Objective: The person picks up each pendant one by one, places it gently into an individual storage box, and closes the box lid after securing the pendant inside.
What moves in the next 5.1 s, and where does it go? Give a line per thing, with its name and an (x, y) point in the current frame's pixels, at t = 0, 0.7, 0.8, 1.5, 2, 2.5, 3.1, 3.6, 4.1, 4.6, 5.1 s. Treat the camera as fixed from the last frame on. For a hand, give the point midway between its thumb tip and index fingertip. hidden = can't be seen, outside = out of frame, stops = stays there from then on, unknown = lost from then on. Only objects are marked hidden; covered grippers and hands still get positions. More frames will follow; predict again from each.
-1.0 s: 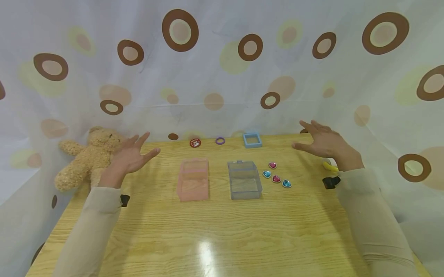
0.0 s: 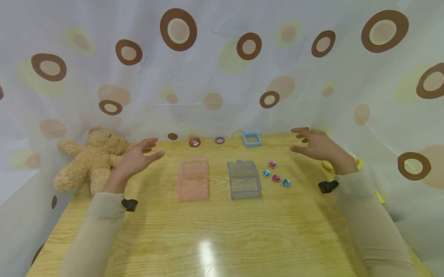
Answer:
left hand: (169, 144) (175, 147) (177, 147) (192, 153) (206, 161) (217, 167) (231, 173) (237, 177) (238, 178) stops
right hand: (293, 140) (286, 144) (285, 145) (281, 152) (277, 157) (275, 160) (271, 165) (270, 168) (269, 170) stops

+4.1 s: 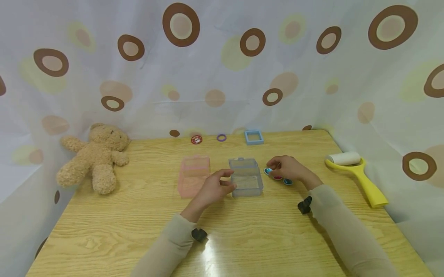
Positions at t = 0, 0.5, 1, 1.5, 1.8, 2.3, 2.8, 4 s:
blue heart pendant: (268, 171) (268, 171) (268, 170) (269, 168) (266, 165) (260, 165) (253, 171) (249, 180)
right hand: (271, 168) (270, 170) (270, 170) (271, 167) (268, 166) (263, 166) (257, 172) (252, 180)

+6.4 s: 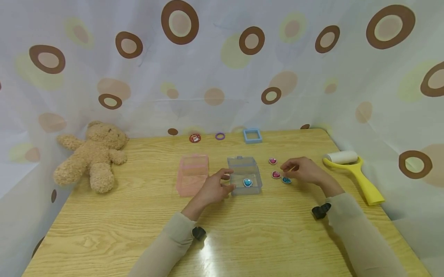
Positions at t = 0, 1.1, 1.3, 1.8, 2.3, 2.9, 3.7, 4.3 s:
blue heart pendant: (286, 180) (285, 179) (285, 179) (286, 175) (281, 170) (271, 166) (255, 168) (248, 175)
right hand: (285, 171) (287, 178) (286, 177) (288, 175) (284, 170) (274, 166) (258, 169) (251, 174)

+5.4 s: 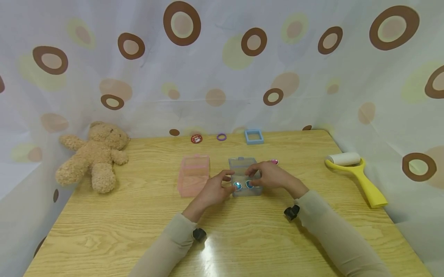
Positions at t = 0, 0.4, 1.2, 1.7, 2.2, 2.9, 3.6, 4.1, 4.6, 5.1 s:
left hand: (240, 177) (239, 177) (225, 174) (209, 170) (196, 169) (188, 172) stops
right hand: (252, 178) (253, 174) (263, 160) (269, 157) (274, 155) (276, 157) (276, 161) (275, 161) (275, 161) (273, 159)

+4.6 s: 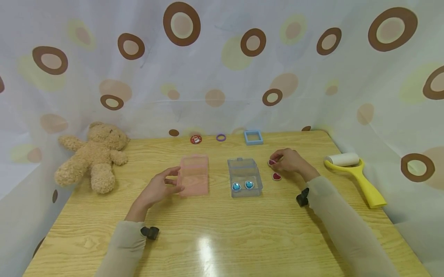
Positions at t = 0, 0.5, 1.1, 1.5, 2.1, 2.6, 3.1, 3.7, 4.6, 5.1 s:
pink heart pendant: (272, 162) (270, 159) (258, 157) (249, 158) (233, 163) (221, 168) (209, 174) (202, 179) (197, 181) (196, 186)
right hand: (274, 162) (272, 159) (261, 158) (252, 160) (237, 163) (225, 168) (214, 174) (207, 179) (203, 181) (203, 181)

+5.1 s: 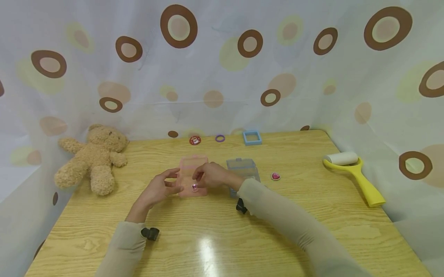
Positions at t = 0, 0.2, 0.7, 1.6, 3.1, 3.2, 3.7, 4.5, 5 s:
pink heart pendant: (275, 176) (275, 176) (275, 176) (275, 176) (275, 176) (275, 176) (275, 176) (273, 171) (267, 164)
right hand: (202, 182) (202, 181) (205, 175) (228, 165) (271, 166) (273, 167) (277, 174) (276, 171) (269, 165)

